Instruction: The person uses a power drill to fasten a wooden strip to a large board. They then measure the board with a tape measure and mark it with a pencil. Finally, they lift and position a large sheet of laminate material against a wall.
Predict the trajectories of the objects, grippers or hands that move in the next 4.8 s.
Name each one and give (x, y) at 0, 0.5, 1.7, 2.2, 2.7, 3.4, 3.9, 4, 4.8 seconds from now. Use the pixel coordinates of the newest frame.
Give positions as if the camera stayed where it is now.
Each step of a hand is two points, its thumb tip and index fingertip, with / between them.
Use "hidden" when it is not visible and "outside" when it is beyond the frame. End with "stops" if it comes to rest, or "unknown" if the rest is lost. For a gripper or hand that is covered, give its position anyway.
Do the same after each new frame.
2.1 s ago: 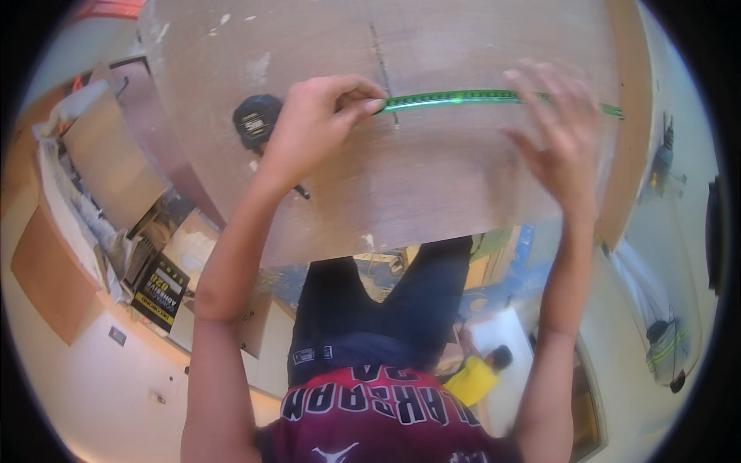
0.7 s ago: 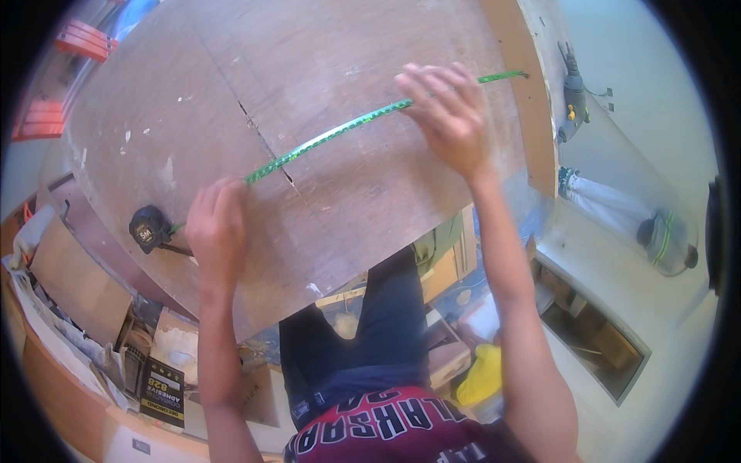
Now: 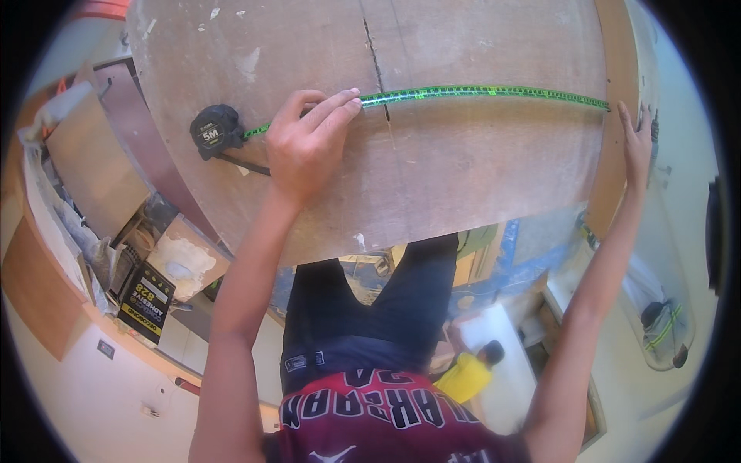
left hand: (343, 113)/(356, 102) (346, 112)/(356, 102) (353, 115)/(361, 105) (353, 111)/(361, 101) (356, 108)/(368, 95) (356, 109)/(372, 93) (353, 108)/(373, 92) (353, 108)/(373, 92) (345, 110)/(364, 94)

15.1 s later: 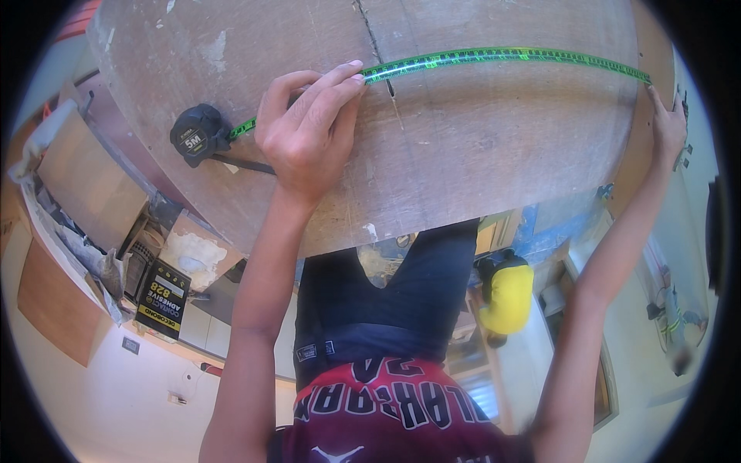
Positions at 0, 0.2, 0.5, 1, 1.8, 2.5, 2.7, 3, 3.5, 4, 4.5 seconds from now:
right hand: (651, 85)/(668, 88) (651, 84)/(668, 88) (650, 85)/(667, 88) (653, 85)/(670, 86) (651, 83)/(668, 85) (652, 83)/(669, 84) (651, 83)/(667, 84) (651, 83)/(669, 84) (649, 83)/(671, 86) (641, 78)/(660, 83) (640, 74)/(657, 80)

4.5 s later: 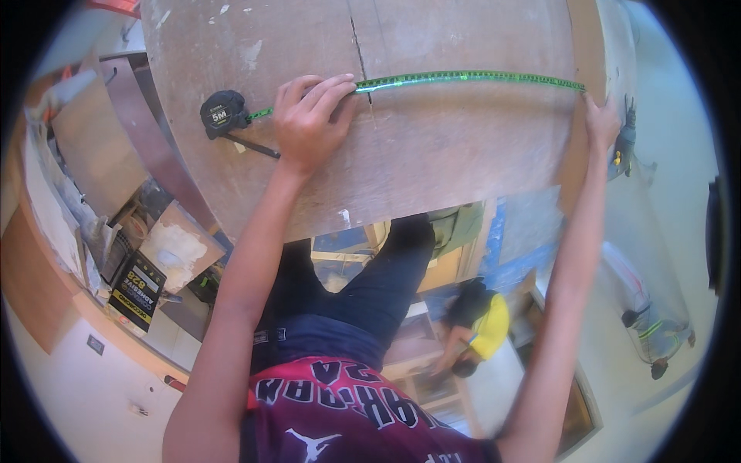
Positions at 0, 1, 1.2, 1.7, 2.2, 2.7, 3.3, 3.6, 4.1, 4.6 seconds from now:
black tape measure with green blade: (225, 113) (229, 111) (229, 111) (229, 111) (229, 111) (229, 111) (262, 98) (237, 114) (273, 287) (254, 323)
long wooden strip: (591, 72) (578, 45) (589, 62) (591, 73) (590, 69) (560, 13) (581, 44) stops
left hand: (349, 98)/(350, 86) (334, 313)/(340, 307) (340, 315)/(344, 307) (337, 316)/(342, 307) (337, 309)/(337, 302) (293, 280)/(300, 270) (273, 115)/(270, 96) (252, 130)/(253, 112) (258, 289)/(275, 287) (252, 336)/(249, 315)
right hand: (583, 90)/(601, 93) (578, 86)/(592, 83) (587, 92)/(601, 90) (586, 90)/(601, 86) (583, 89)/(600, 85) (575, 94)/(598, 82) (439, 290)/(455, 277) (420, 299)/(430, 285) (333, 273)/(330, 235) (237, 333)/(222, 302)

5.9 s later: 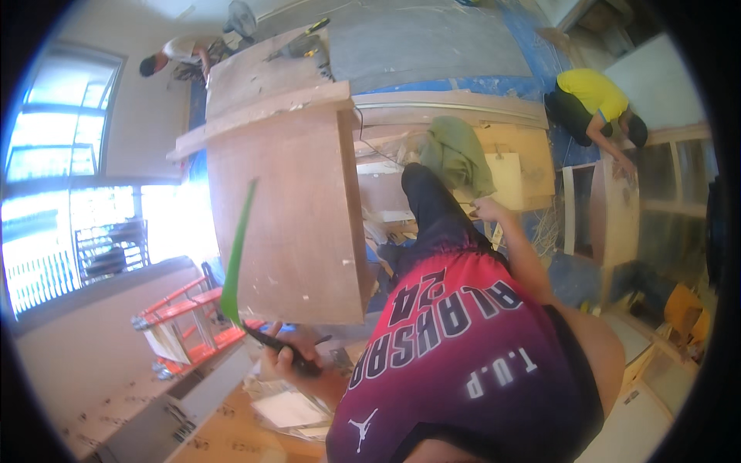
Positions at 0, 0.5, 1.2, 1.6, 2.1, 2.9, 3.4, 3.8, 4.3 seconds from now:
black tape measure with green blade: (301, 362) (242, 197) (345, 82) (327, 50) outside outside (229, 31) (187, 56) (138, 115)
left hand: (278, 355)/(272, 323) (256, 156)/(267, 153) (364, 65)/(368, 66) (337, 30)/(334, 42) outside outside (214, 45)/(219, 43) (179, 73)/(183, 70) (133, 128)/(137, 126)
right hand: (467, 216)/(468, 205) (486, 171)/(486, 169) (527, 144)/(525, 144) (434, 18)/(431, 19) outside outside (214, 28)/(216, 32) (142, 99)/(142, 104) (138, 138)/(140, 142)

